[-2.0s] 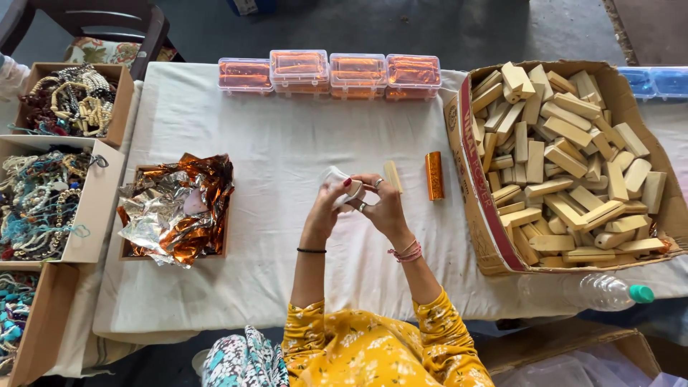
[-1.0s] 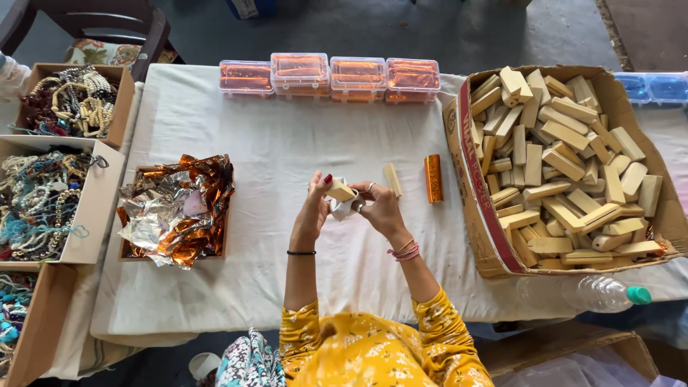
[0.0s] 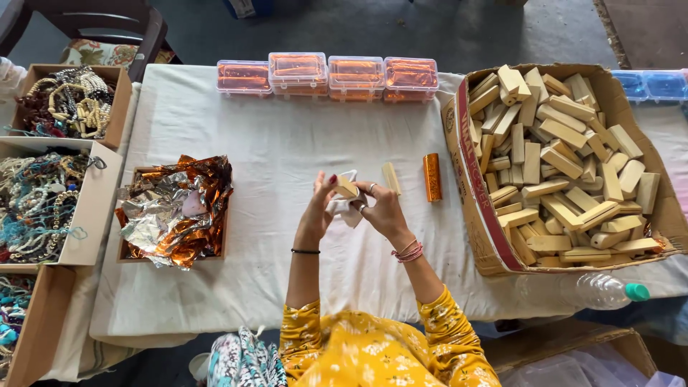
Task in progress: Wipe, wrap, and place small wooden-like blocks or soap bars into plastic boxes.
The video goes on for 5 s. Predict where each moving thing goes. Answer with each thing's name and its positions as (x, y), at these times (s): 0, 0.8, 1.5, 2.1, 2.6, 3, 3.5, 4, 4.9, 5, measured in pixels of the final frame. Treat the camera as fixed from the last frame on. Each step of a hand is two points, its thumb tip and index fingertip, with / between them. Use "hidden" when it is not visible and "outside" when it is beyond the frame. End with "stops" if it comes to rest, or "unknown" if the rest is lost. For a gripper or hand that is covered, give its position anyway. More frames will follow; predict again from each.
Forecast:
pale wooden block: (346, 189) (343, 184) (342, 196) (345, 192) (350, 195) (342, 172) (347, 191) (357, 196) (346, 199) (345, 199)
white wiping cloth: (346, 206) (343, 198) (356, 169) (359, 171) (358, 166) (349, 165) (359, 188) (368, 173) (351, 204) (346, 216)
left hand: (329, 179)/(320, 172) (324, 171)/(352, 174) (328, 181)/(344, 177) (337, 181)/(354, 162) (344, 182)/(354, 172) (340, 182)/(352, 172) (330, 186)/(328, 172) (349, 186)/(352, 172) (327, 177)/(364, 170) (316, 183)/(354, 165)
right hand: (352, 202)/(351, 183) (349, 198)/(352, 174) (344, 190)/(338, 170) (354, 174)/(352, 152) (362, 172)/(367, 156) (347, 196)/(363, 165) (359, 192)/(355, 179) (372, 192)/(368, 171) (360, 184)/(357, 164) (356, 194)/(350, 172)

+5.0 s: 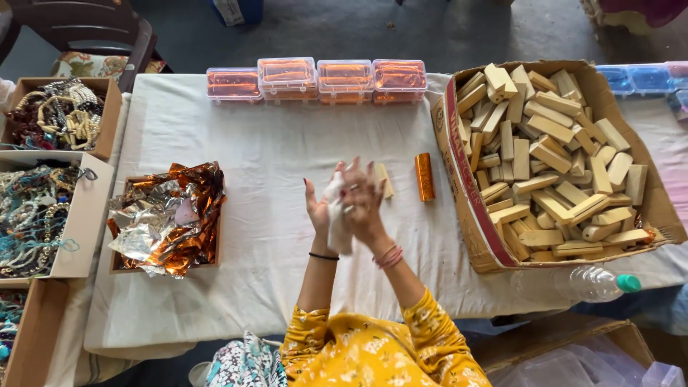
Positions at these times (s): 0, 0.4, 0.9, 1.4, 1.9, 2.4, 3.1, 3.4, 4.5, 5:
white wiping cloth: (339, 213) (345, 207) (363, 189) (394, 263) (397, 258) (398, 252) (402, 257) (399, 251) (406, 257) (406, 257)
left hand: (307, 180)/(345, 161) (310, 174)/(349, 159) (327, 177)/(350, 174) (327, 200)/(327, 189) (334, 251)/(328, 231) (328, 288)/(321, 267) (233, 272)/(217, 269) (133, 237)/(117, 240) (156, 227)/(153, 228) (135, 222)/(135, 227)
right hand: (348, 190)/(342, 168) (344, 172)/(331, 161) (374, 170)/(368, 164) (406, 275)/(419, 258) (406, 271)/(419, 254) (405, 267)/(418, 250) (412, 261)/(425, 250) (399, 251)/(413, 237) (185, 233)/(167, 211) (203, 230)/(180, 208)

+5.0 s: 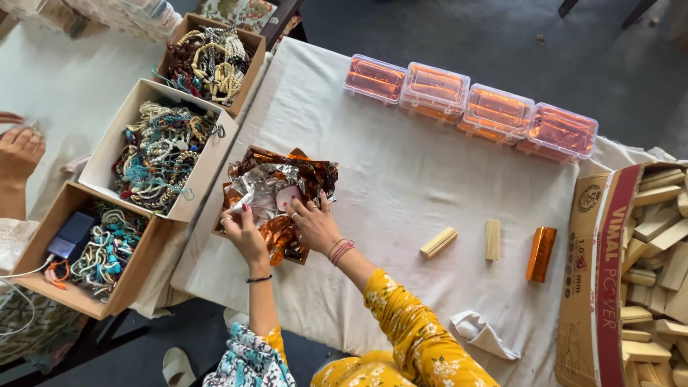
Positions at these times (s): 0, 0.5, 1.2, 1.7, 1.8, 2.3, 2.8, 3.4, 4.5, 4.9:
orange and silver foil sheet: (249, 200) (253, 210) (266, 188) (281, 201) (316, 198) (444, 278) (412, 297) (411, 292) (437, 333) (435, 336)
left hand: (245, 205)/(243, 209) (245, 221)/(238, 216) (298, 225)/(292, 215) (303, 228)/(291, 216) (300, 232)/(290, 218) (359, 281)/(348, 265) (422, 310)/(399, 283) (404, 298)/(387, 299) (421, 342)/(428, 333) (422, 333)/(429, 323)
right hand: (299, 231)/(287, 204) (293, 222)/(294, 219) (298, 210)/(297, 207) (327, 216)/(326, 211) (366, 207)/(365, 206) (482, 304)/(476, 298) (448, 324)/(451, 318) (448, 330)/(450, 325) (474, 367)/(489, 342) (494, 337)/(469, 312)

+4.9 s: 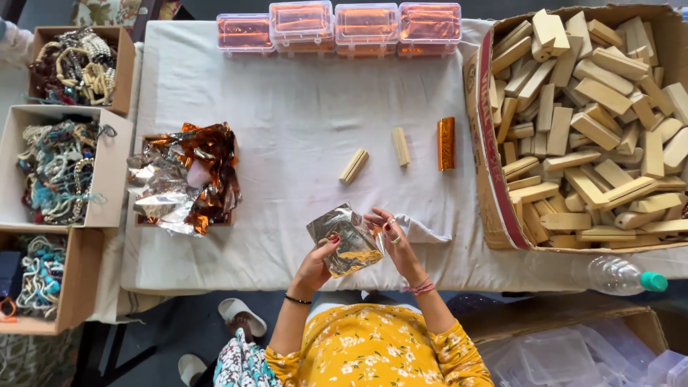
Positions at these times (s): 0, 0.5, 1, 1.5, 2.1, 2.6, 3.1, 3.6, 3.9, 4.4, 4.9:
pale wooden block: (354, 166) (354, 166) (354, 166) (354, 166) (373, 158) (403, 134) (416, 129) (414, 131) (415, 134) (373, 159) (358, 174)
pale wooden block: (401, 146) (401, 146) (401, 146) (401, 146) (401, 146) (413, 129) (426, 130) (422, 130) (424, 132) (379, 157) (363, 171)
orange and silver foil sheet: (346, 240) (330, 189) (324, 179) (314, 179) (317, 180) (318, 189) (316, 184) (315, 180) (315, 178) (347, 170) (344, 170)
left hand: (335, 241)/(344, 231) (315, 188)/(322, 178) (309, 160)/(295, 147) (333, 196)/(319, 165) (343, 204)/(322, 164) (342, 203)/(323, 164) (337, 203)/(322, 165) (336, 204)/(323, 164) (337, 203)/(322, 163) (366, 201)/(352, 152) (357, 199)/(334, 155)
right hand: (389, 221)/(373, 209) (357, 205)/(356, 190) (347, 190)/(350, 178) (371, 152)/(383, 154) (375, 166)/(375, 150) (397, 143)/(406, 133) (415, 134)/(426, 122) (406, 138)/(421, 122) (410, 141)/(424, 127) (378, 166)/(384, 147) (361, 180)/(361, 163)

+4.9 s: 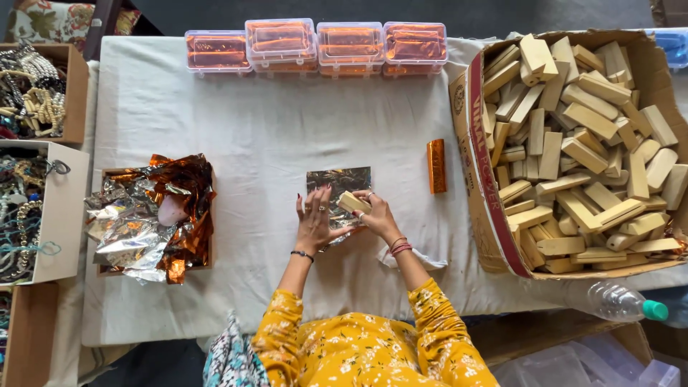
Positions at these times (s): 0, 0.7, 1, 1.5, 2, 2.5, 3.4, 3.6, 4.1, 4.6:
pale wooden block: (353, 204) (342, 202) (338, 205) (336, 209) (333, 211) (337, 212) hidden hidden hidden hidden
pale wooden block: (357, 201) (339, 210) (337, 212) (336, 217) (334, 220) hidden hidden hidden hidden hidden
left hand: (352, 230)/(328, 187) (352, 242)/(331, 199) (352, 242)/(328, 193) (352, 242)/(320, 193) (348, 261)/(332, 229) (331, 224)/(331, 219) (332, 202)/(321, 207) (329, 200)/(324, 207) (327, 199)/(320, 190) (328, 199)/(310, 185)
right hand: (356, 211)/(356, 193) (348, 210)/(341, 193) (348, 214)/(340, 199) (347, 215)/(338, 203) (345, 216)/(337, 204) (347, 213)/(341, 203) (363, 196)/(359, 195) (365, 195)/(365, 199) (367, 199)/(374, 194) (380, 205)/(387, 192)

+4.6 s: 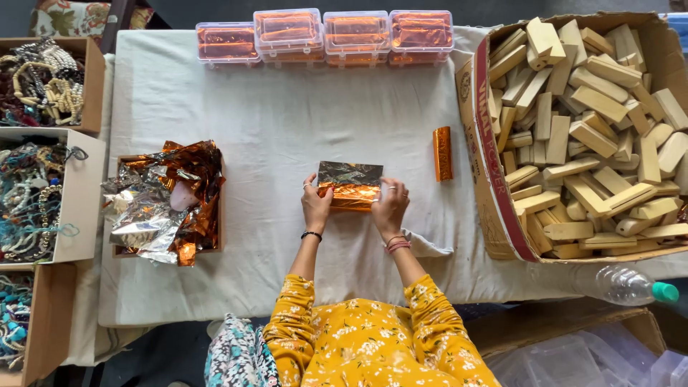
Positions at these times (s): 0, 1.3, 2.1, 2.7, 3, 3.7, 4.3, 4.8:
left hand: (330, 187)/(313, 173) (341, 214)/(340, 195) (337, 215)/(339, 195) (335, 215)/(327, 188) (326, 208)/(321, 195) (329, 192)/(327, 174) (345, 205)/(342, 191) (344, 205)/(341, 191)
right hand: (381, 193)/(388, 179) (355, 216)/(353, 194) (358, 214)/(355, 195) (357, 210)/(359, 195) (358, 208)/(362, 194) (360, 210)/(359, 196) (361, 204)/(361, 193) (360, 197)/(362, 189)

